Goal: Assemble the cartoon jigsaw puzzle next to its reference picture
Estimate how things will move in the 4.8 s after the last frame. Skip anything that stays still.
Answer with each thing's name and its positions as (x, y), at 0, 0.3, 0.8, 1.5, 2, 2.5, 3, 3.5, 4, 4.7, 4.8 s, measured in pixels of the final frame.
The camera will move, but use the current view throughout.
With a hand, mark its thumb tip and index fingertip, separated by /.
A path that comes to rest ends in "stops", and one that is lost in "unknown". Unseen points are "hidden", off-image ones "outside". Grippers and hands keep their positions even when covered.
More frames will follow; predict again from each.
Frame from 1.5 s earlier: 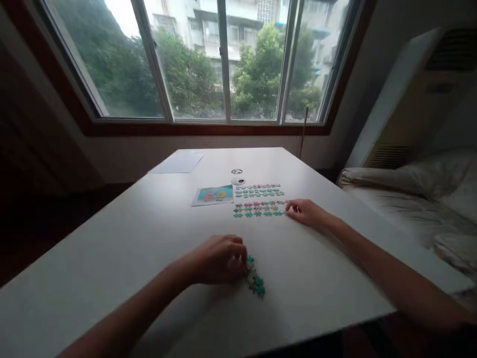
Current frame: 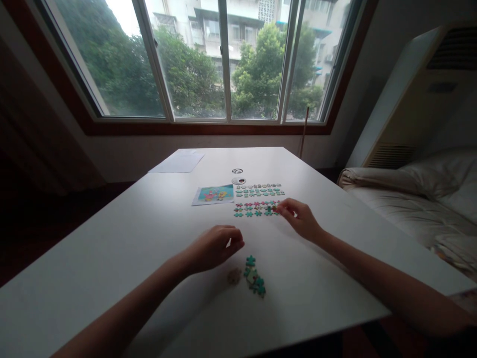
pink and green puzzle piece: (269, 209) (279, 200) (302, 199) (298, 201) stops
left hand: (243, 243)/(239, 250) (233, 251)/(226, 257) (233, 270)/(223, 267) (225, 289)/(220, 273) (231, 273)/(232, 266) (240, 272)/(242, 267) (247, 271)/(245, 263) (253, 272)/(247, 261) (251, 248)/(249, 251) (257, 238)/(252, 239) (256, 239)/(252, 238)
right hand: (278, 208)/(278, 213) (286, 199)/(285, 203) (304, 197)/(303, 200) (303, 201)/(300, 200) (300, 200)/(298, 199) (277, 217)/(273, 217) (263, 241)/(260, 242) (263, 242)/(259, 244) (263, 242)/(260, 242) (258, 240)/(258, 243) (260, 237)/(260, 240)

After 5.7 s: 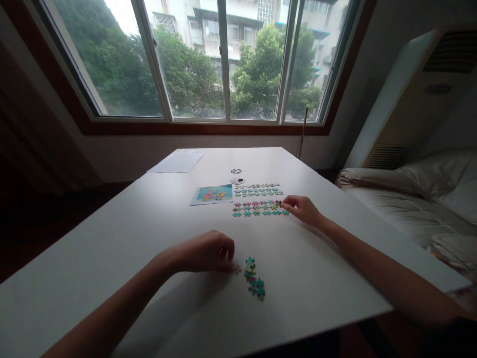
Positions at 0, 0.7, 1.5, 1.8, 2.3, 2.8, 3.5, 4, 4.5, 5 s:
green puzzle piece with beige back: (236, 268) (236, 267) (236, 268) (237, 269) (237, 269) (244, 247) (265, 216) (274, 205) (280, 201) (292, 206)
left hand: (231, 270)/(230, 266) (228, 275)/(228, 267) (227, 270)/(230, 267) (228, 270)/(233, 268) (232, 273)/(235, 270) (240, 244)/(240, 249) (242, 239)/(240, 244) (241, 255)/(242, 258) (244, 262)/(249, 261) (243, 268)/(256, 269)
right hand: (283, 205)/(283, 209) (288, 204)/(287, 205) (285, 203)/(282, 204) (283, 206)/(282, 206) (275, 212)/(274, 213) (260, 239)/(258, 240) (269, 218)/(271, 222) (279, 206)/(278, 209) (285, 202)/(285, 205) (295, 206)/(298, 211)

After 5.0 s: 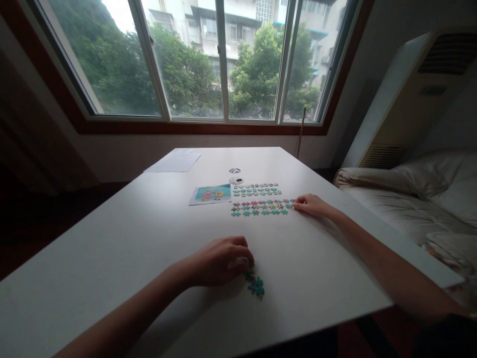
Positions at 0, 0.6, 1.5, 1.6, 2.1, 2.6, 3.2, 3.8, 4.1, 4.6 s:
pale green puzzle piece: hidden hidden (251, 262) (251, 261) (249, 260) (250, 249) (258, 228) (274, 207) (271, 209) (284, 186)
teal puzzle piece: (247, 259) (247, 259) (247, 259) (247, 259) (247, 259) (247, 259) (247, 259) (247, 259) (247, 259) (237, 256)
left hand: (242, 268)/(255, 268) (243, 270)/(255, 262) (244, 261)/(247, 263) (244, 262)/(251, 260) (243, 263)/(249, 260) (253, 250)/(247, 251) (244, 242)/(243, 241) (237, 250)/(242, 253) (237, 251)/(243, 253) (240, 254)/(242, 255)
right hand: (294, 205)/(296, 210) (292, 207)/(291, 206) (266, 235)/(264, 236) (264, 241)/(261, 243) (262, 248)/(258, 249) (256, 252)/(256, 252) (264, 227)/(265, 230) (277, 208)/(278, 212) (275, 211)/(277, 215) (286, 186)/(287, 190)

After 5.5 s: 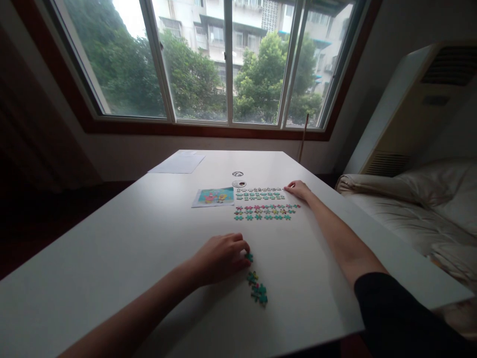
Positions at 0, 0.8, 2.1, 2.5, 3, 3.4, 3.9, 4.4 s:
teal puzzle piece: (249, 258) hidden (256, 241) (252, 231) (261, 224) (269, 213) (276, 196) (287, 195)
left hand: (246, 262)/(249, 256) (250, 258)/(248, 259) (256, 238)/(251, 250) (253, 232)/(248, 240) (251, 235)/(249, 243) (243, 260)/(246, 265) (247, 275)/(256, 281) (246, 263)/(250, 265)
right hand: (284, 189)/(288, 189) (275, 200)/(274, 200) (261, 241)/(257, 238) (256, 239)/(256, 241) (263, 229)/(265, 234) (271, 217)/(272, 221) (280, 199)/(280, 203) (288, 194)/(288, 197)

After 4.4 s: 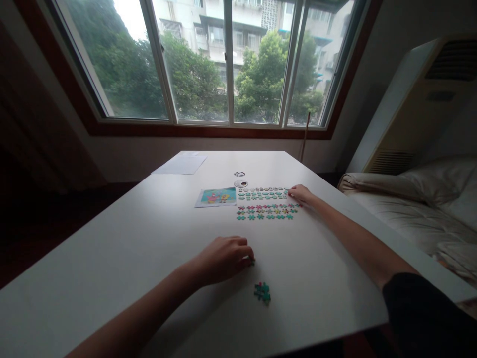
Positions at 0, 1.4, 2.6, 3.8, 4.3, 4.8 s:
green and yellow puzzle piece: hidden (256, 257) (269, 220) (296, 204) (304, 210) (303, 211)
dark teal puzzle piece: (264, 289) (264, 289) (264, 289) (265, 289) (260, 271) (266, 274)
teal and pink puzzle piece: (260, 292) (260, 292) (260, 292) hidden (260, 277) (260, 276)
left hand: (248, 261)/(252, 264) (253, 254)/(253, 254) (250, 244)/(252, 243) (264, 303)/(267, 286) (259, 284)/(264, 270) (261, 276)/(260, 273)
right hand: (290, 193)/(290, 196) (263, 254)/(260, 254) (274, 221)/(275, 224) (299, 203)/(300, 207) (304, 210)/(308, 215) (306, 208)/(308, 212)

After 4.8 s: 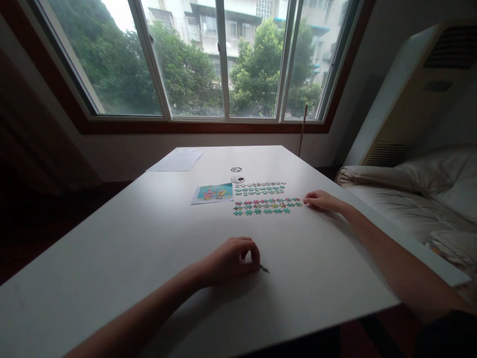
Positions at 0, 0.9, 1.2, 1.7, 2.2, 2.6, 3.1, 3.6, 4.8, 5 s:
dark teal puzzle piece: (263, 267) (255, 231) (255, 231) (257, 230) (281, 198) (280, 197) (285, 199) (298, 210) stops
teal and pink puzzle piece: (257, 269) (255, 266) (255, 266) (255, 266) (255, 266) (256, 264) (256, 262) (254, 261) (245, 253) (243, 248)
left hand: (258, 269)/(257, 266) (254, 233)/(245, 237) (253, 234)/(245, 236) (254, 235)/(249, 234) (249, 259)/(255, 258) (251, 272)/(261, 264) (251, 271)/(262, 264) (250, 269)/(259, 265) (241, 258)/(254, 255) (240, 258)/(250, 255)
right hand: (303, 201)/(305, 206) (262, 230)/(263, 233) (261, 231)/(262, 234) (264, 230)/(264, 233) (285, 199)/(286, 202) (286, 198)/(286, 202) (290, 199)/(291, 203) (301, 209)/(305, 213) (270, 241)/(270, 246) (268, 243)/(268, 247)

